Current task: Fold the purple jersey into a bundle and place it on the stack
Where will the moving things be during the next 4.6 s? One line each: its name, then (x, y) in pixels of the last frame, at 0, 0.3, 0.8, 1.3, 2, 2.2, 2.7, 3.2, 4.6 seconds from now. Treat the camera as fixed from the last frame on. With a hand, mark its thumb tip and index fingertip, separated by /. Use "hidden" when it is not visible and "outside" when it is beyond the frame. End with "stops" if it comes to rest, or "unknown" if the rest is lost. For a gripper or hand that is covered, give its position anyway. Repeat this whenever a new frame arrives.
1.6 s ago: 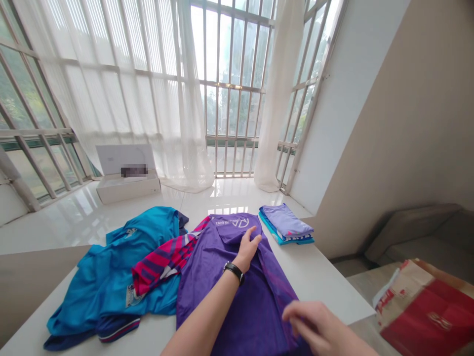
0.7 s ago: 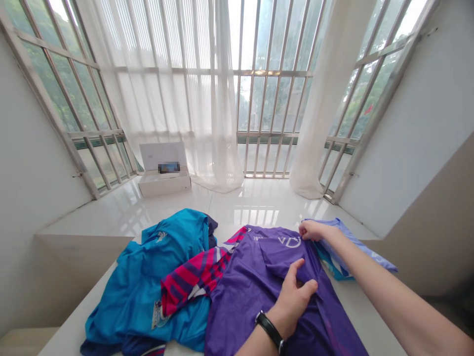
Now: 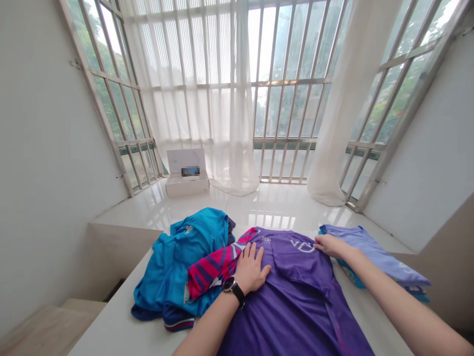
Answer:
left hand: (271, 267)/(265, 249) (266, 267)/(259, 248) (285, 256)/(276, 241) (283, 254)/(274, 245) (285, 261)/(279, 248) (287, 264)/(292, 255) (290, 263)/(294, 255) (283, 275)/(287, 266) (287, 267)/(280, 248)
right hand: (315, 244)/(317, 249) (317, 244)/(318, 248) (306, 284)/(305, 265) (340, 331)/(324, 298) (321, 293)/(320, 283) (320, 294)/(320, 284) (324, 294)/(321, 286) (325, 295)/(322, 287) (323, 286)/(324, 287)

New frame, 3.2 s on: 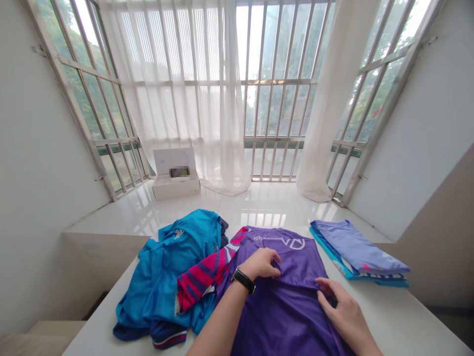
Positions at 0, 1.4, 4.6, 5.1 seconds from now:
purple jersey with pink striped sleeve: (276, 307) (277, 308) (288, 338) (282, 326)
left hand: (278, 274)/(281, 264) (282, 265)/(274, 246) outside outside

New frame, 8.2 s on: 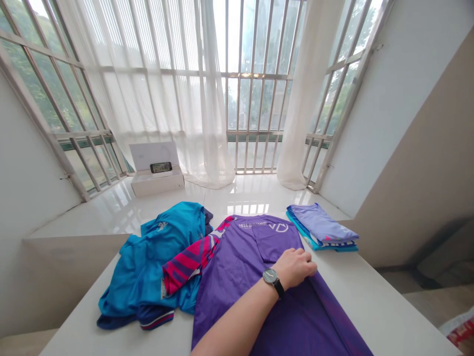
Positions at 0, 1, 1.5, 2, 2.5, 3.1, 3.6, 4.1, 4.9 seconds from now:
purple jersey with pink striped sleeve: (258, 287) (259, 281) (259, 278) (256, 278) (260, 288) (261, 288) (261, 279) (265, 277) (267, 278)
left hand: (309, 270)/(310, 273) (273, 242)/(270, 233) (265, 245)/(258, 230) (220, 251)/(219, 229) (199, 258)/(202, 245) (198, 238)/(197, 241) (240, 222)/(242, 216) (236, 231)/(232, 231) (231, 229)/(224, 229)

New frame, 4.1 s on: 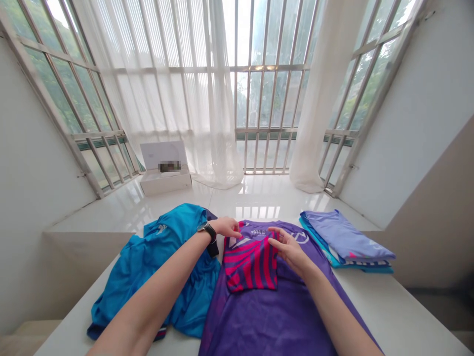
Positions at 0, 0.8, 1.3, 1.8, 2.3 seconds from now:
left hand: (241, 238)/(236, 237) (235, 235)/(228, 234) (235, 229)/(230, 231) (230, 230)/(227, 231) (231, 230)/(228, 228)
right hand: (269, 239)/(269, 230) (269, 236)/(273, 228) (265, 248)/(266, 229) (267, 240)/(269, 233) (269, 238)/(269, 230)

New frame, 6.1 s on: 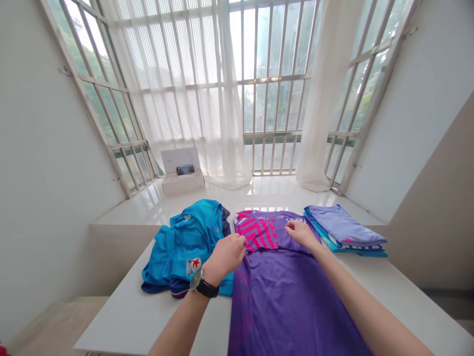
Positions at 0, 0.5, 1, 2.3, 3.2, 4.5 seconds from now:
purple jersey with pink striped sleeve: (283, 279) (282, 269) (279, 267) (279, 267) (279, 267) (294, 293)
left hand: (245, 249)/(247, 250) (273, 247)/(273, 247) (277, 236)/(277, 237) (240, 214)/(240, 215) (275, 230)/(273, 220) outside
right hand: (286, 227)/(286, 231) (282, 226)/(281, 229) (276, 228)/(282, 230) (280, 237)/(279, 238) (277, 233)/(281, 224) outside

